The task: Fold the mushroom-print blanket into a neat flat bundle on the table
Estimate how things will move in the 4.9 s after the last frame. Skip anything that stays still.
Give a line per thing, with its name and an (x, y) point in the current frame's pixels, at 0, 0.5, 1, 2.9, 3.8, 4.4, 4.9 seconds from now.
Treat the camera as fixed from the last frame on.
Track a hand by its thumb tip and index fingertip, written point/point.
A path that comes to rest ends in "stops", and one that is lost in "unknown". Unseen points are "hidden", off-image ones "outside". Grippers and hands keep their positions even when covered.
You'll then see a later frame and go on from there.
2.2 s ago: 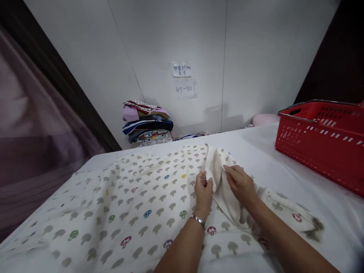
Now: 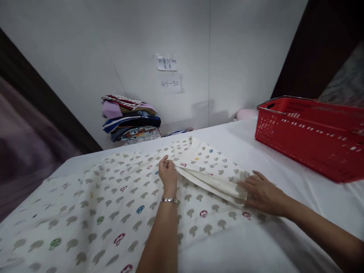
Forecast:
white mushroom-print blanket: (145, 203) (149, 192) (147, 194) (143, 209) stops
left hand: (172, 161)/(168, 156) (170, 162)/(166, 157) (167, 164)/(163, 159) (173, 161)/(172, 157) (182, 161)/(182, 155) (178, 162)/(178, 154) (180, 161)/(177, 157)
right hand: (244, 202)/(236, 187) (250, 176)/(248, 175) (287, 211)/(284, 216) unknown

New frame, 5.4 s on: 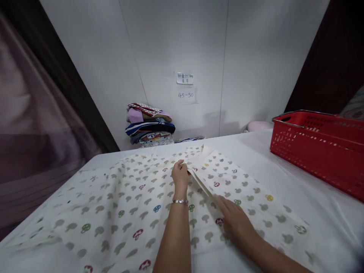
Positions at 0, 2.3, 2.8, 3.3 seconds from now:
left hand: (186, 165)/(184, 160) (180, 171)/(180, 165) (180, 171)/(180, 165) (210, 169)/(208, 157)

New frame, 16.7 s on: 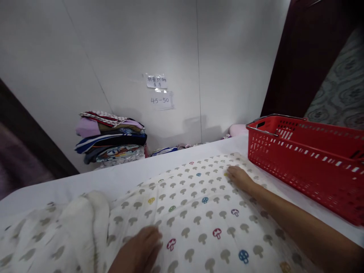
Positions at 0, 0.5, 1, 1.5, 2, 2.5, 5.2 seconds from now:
white mushroom-print blanket: (176, 220) (183, 212) (183, 211) (181, 210) (181, 209) (182, 210) outside
left hand: (155, 247)/(162, 238) (158, 188)/(159, 191) (153, 185)/(154, 189) (152, 188)/(151, 193) (156, 188)/(156, 189) (157, 191)/(158, 188) outside
right hand: (228, 174)/(226, 173) (228, 176)/(227, 178) (227, 175)/(224, 176) (225, 178)/(223, 179) (239, 171)/(236, 170) (240, 169)/(241, 168) outside/(235, 265)

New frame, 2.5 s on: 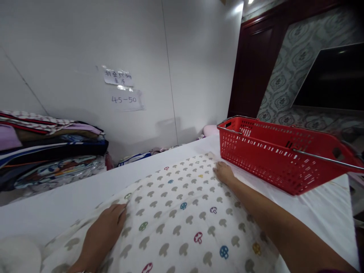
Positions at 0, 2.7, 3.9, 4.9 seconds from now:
white mushroom-print blanket: (159, 226) outside outside outside
left hand: (124, 212)/(127, 207) outside outside outside
right hand: (215, 168)/(216, 166) outside/(218, 267) outside outside

